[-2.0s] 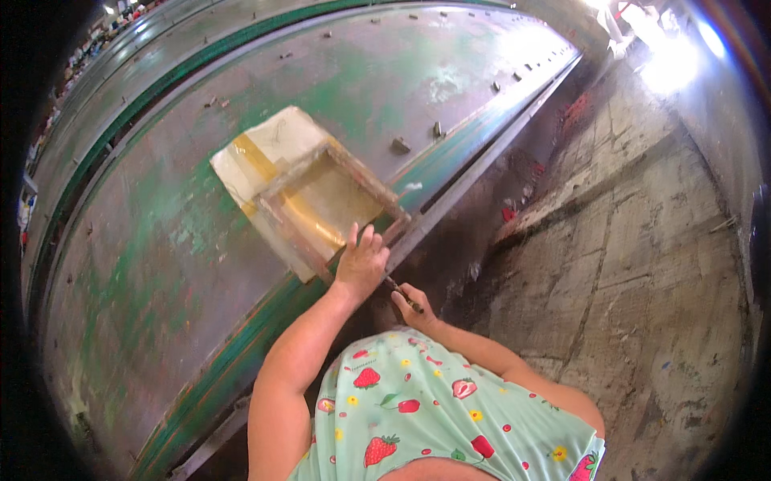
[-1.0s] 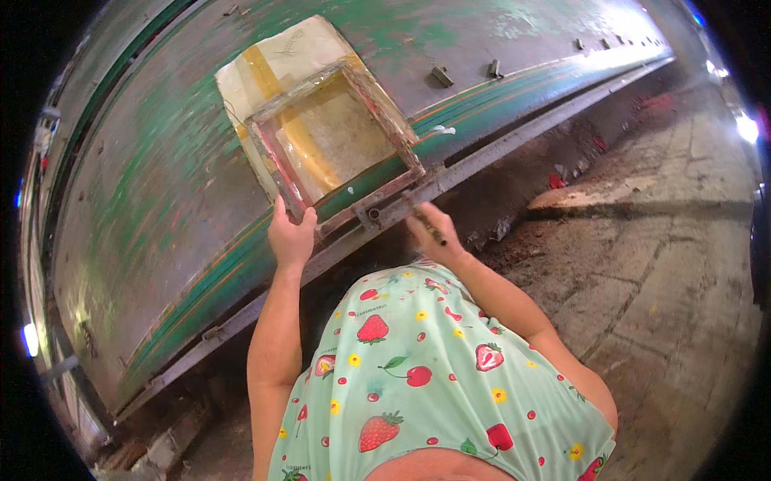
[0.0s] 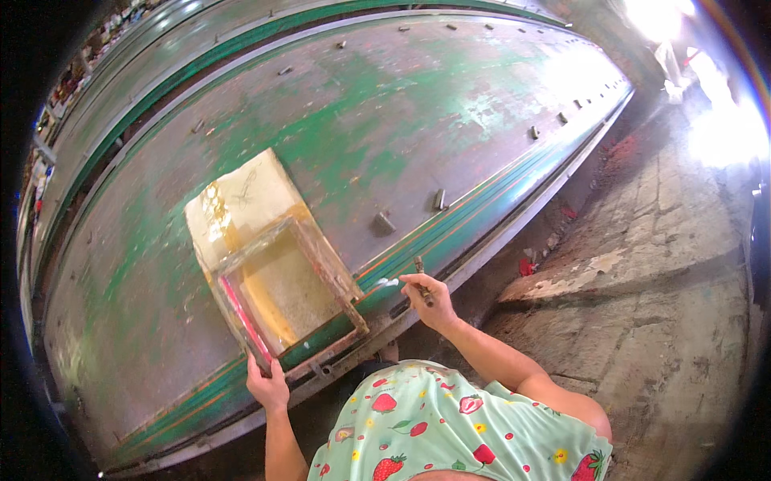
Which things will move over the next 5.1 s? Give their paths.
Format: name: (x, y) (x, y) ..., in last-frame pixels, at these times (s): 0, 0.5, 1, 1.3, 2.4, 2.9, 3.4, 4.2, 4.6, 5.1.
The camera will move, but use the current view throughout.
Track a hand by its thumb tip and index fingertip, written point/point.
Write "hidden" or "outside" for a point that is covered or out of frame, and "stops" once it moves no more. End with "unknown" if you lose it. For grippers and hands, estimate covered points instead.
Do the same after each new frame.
wooden screen-printing frame: (292, 296) (287, 296) (392, 208) (431, 198) (427, 205) (433, 199) (437, 198) (445, 194) (442, 193) (439, 191)
white cardboard sheet with yellow tape: (259, 238) (262, 237) (358, 161) (399, 153) (397, 153) (400, 158) stops
Y-shaped socket wrench: (423, 283) (393, 213) (483, 166) (512, 144) (524, 145) stops
small metal stop clamp: (384, 222) (382, 226) (475, 171) (495, 153) (509, 154) (534, 203) (511, 228) (500, 244) (496, 243) (487, 257)
small metal stop clamp: (440, 200) (440, 200) (486, 161) (503, 147) stops
left hand: (274, 361)/(252, 347) (260, 363)/(249, 348) (375, 272)/(362, 266) (419, 259)/(406, 252) (418, 266)/(393, 251) (432, 255)/(404, 245) (440, 249)/(407, 237) (439, 255)/(432, 236) (467, 266)/(479, 232) (481, 254)/(486, 239)
right hand: (406, 288)/(400, 279) (381, 230)/(387, 217) (470, 176)/(474, 167) (496, 146)/(501, 139) (499, 161)/(500, 154) (526, 211)/(527, 200) (505, 236)/(505, 221) (492, 257)/(489, 243) (487, 253)/(482, 239) (475, 259)/(475, 260)

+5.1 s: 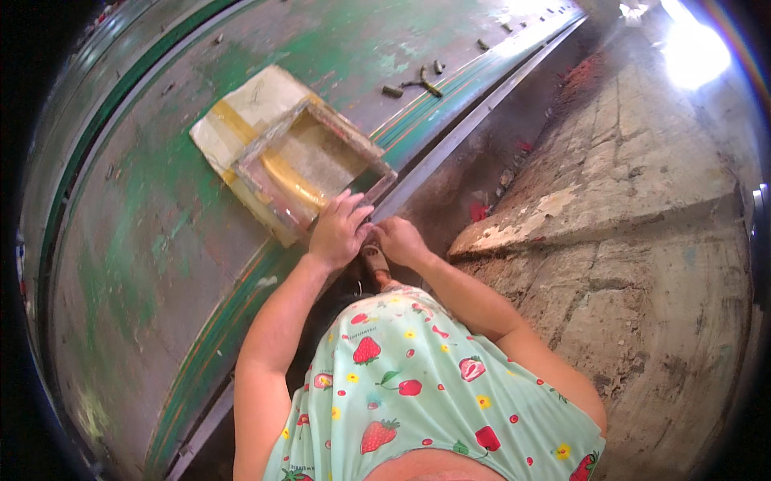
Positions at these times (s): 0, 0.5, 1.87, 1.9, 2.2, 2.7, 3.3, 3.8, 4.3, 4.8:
Y-shaped socket wrench: (423, 82) (423, 82) (423, 82) (423, 82) (423, 82) (434, 97) (418, 216) (397, 220) (392, 226) (398, 234)
left hand: (368, 226)/(370, 208) (366, 224)/(369, 208) (367, 231)/(365, 217) (366, 233)/(365, 217) (360, 231)/(350, 211) (297, 255)/(281, 250) (317, 236)/(287, 229) stops
right hand: (373, 230)/(376, 229) (370, 229)/(373, 224) (416, 165)/(415, 158) (418, 159)/(417, 152) (438, 107)/(433, 87) (446, 110)/(434, 96) (399, 220)/(400, 218) (379, 225)/(385, 226) (376, 232)/(385, 233) (383, 238)/(385, 239)

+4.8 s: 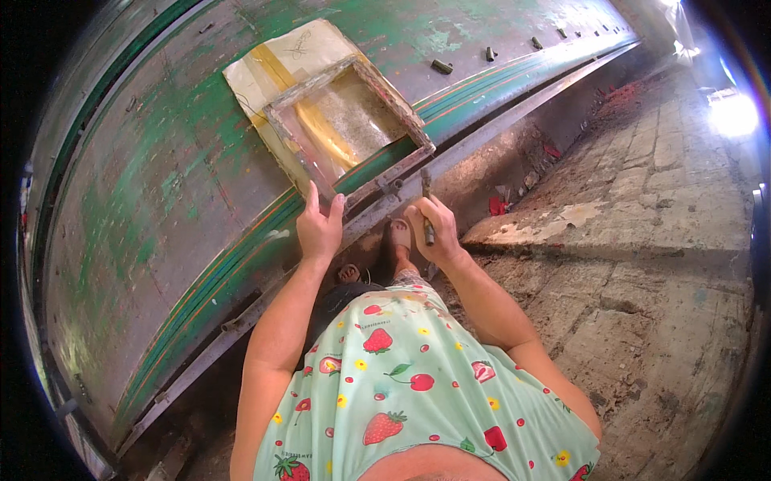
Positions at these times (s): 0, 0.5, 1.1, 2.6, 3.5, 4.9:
Y-shaped socket wrench: (428, 208) (469, 234) (460, 185) (422, 230) (409, 216) (424, 224)
left hand: (341, 195)/(310, 180) (339, 196)/(312, 187) (339, 196)/(311, 184) (388, 190)/(393, 184) (385, 189)/(388, 180) (379, 191)/(395, 176)
right hand: (409, 210)/(411, 211) (430, 227)/(433, 223) (440, 178)/(433, 196) (414, 229)/(417, 208) (410, 225)/(409, 208) (415, 220)/(418, 208)

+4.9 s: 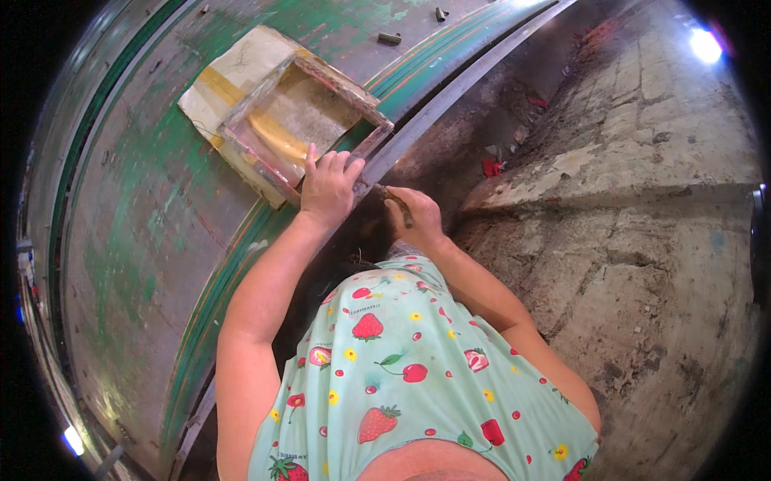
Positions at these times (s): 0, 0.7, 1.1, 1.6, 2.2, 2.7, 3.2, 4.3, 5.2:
Y-shaped socket wrench: (399, 204) (393, 211) (406, 219) (397, 210) (402, 189) (364, 209) (364, 229) (401, 52) (382, 41)
small metal stop clamp: (389, 38) (389, 38) (389, 38) (389, 38) (389, 38) (389, 38) (389, 38) (389, 38) (375, 52)
left hand: (348, 181)/(360, 161) (355, 183)/(356, 177) (359, 188)/(356, 183) (355, 188)/(355, 182) (274, 191)/(271, 205) (285, 188)/(286, 213) (286, 190)/(287, 215) (294, 217)/(284, 215) (319, 203)/(300, 199)
right hand: (391, 202)/(391, 189) (383, 208)/(385, 198) (382, 211)/(383, 213) (381, 206)/(384, 212) (383, 196)/(388, 196) (345, 214)/(360, 219) (356, 237)/(346, 237) (393, 66)/(394, 53) (377, 54)/(376, 45)

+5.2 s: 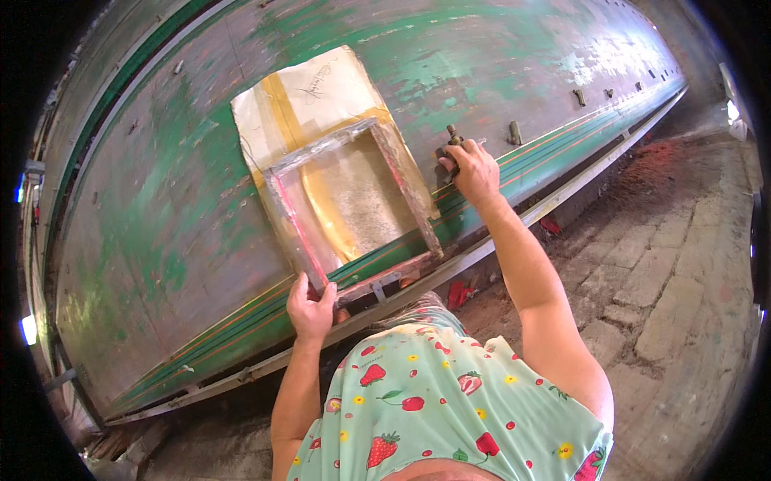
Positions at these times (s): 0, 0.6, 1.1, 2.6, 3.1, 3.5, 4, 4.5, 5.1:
wooden screen-printing frame: (351, 208) (350, 209) (356, 205) (348, 214) (361, 193) (363, 192) (363, 190) (361, 192) (348, 201)
Y-shaped socket wrench: (455, 148) (472, 109) stops
small metal stop clamp: (443, 156) (422, 166) (443, 167) (392, 284) (410, 284) (409, 286) (410, 281) (406, 281) (398, 288)
left hand: (332, 285)/(317, 272) (336, 284)/(306, 267) (345, 281)/(315, 259) (334, 300)/(330, 284) (396, 278)/(405, 265) (399, 275)/(403, 267) (403, 275)/(404, 266) (397, 278)/(399, 270) (425, 287)/(428, 262)
right hand: (444, 159)/(447, 149) (438, 168)/(420, 164) (460, 161)/(450, 157) (404, 292)/(397, 273) (406, 290)/(414, 283) (407, 288)/(415, 282) (412, 274)/(411, 286) (404, 281)/(405, 287) (421, 285)/(416, 270)

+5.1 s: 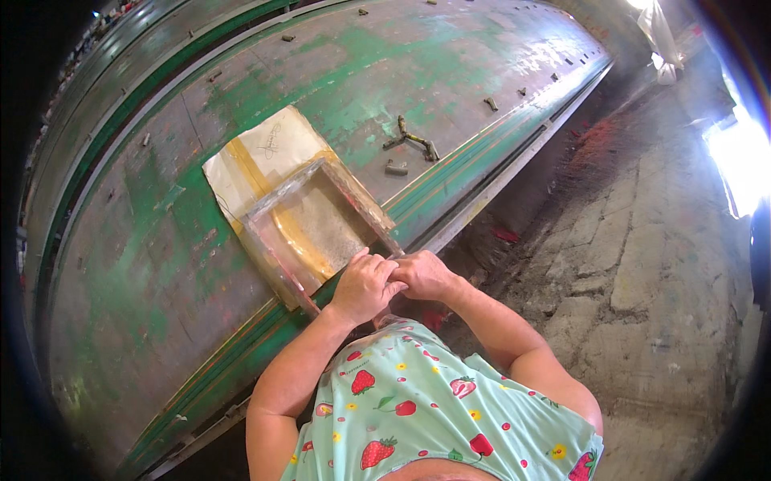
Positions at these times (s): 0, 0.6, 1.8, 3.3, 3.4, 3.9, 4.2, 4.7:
Y-shaped socket wrench: (406, 136) (397, 142) (393, 314) (415, 333) (420, 325) (434, 300) (401, 312) (395, 317)
left hand: (398, 289)/(395, 266) (326, 309)/(323, 313) (364, 292)/(366, 286) (362, 303)/(370, 289) (364, 297)/(371, 286) (368, 291)/(372, 282) (367, 292)/(373, 283) (365, 297)/(368, 289)
right hand: (395, 290)/(387, 279) (406, 145)/(398, 135) (396, 318)/(395, 307) (401, 326)/(406, 314) (407, 325)/(412, 309) (422, 293)/(427, 298) (399, 314)/(401, 306) (389, 317)/(393, 313)

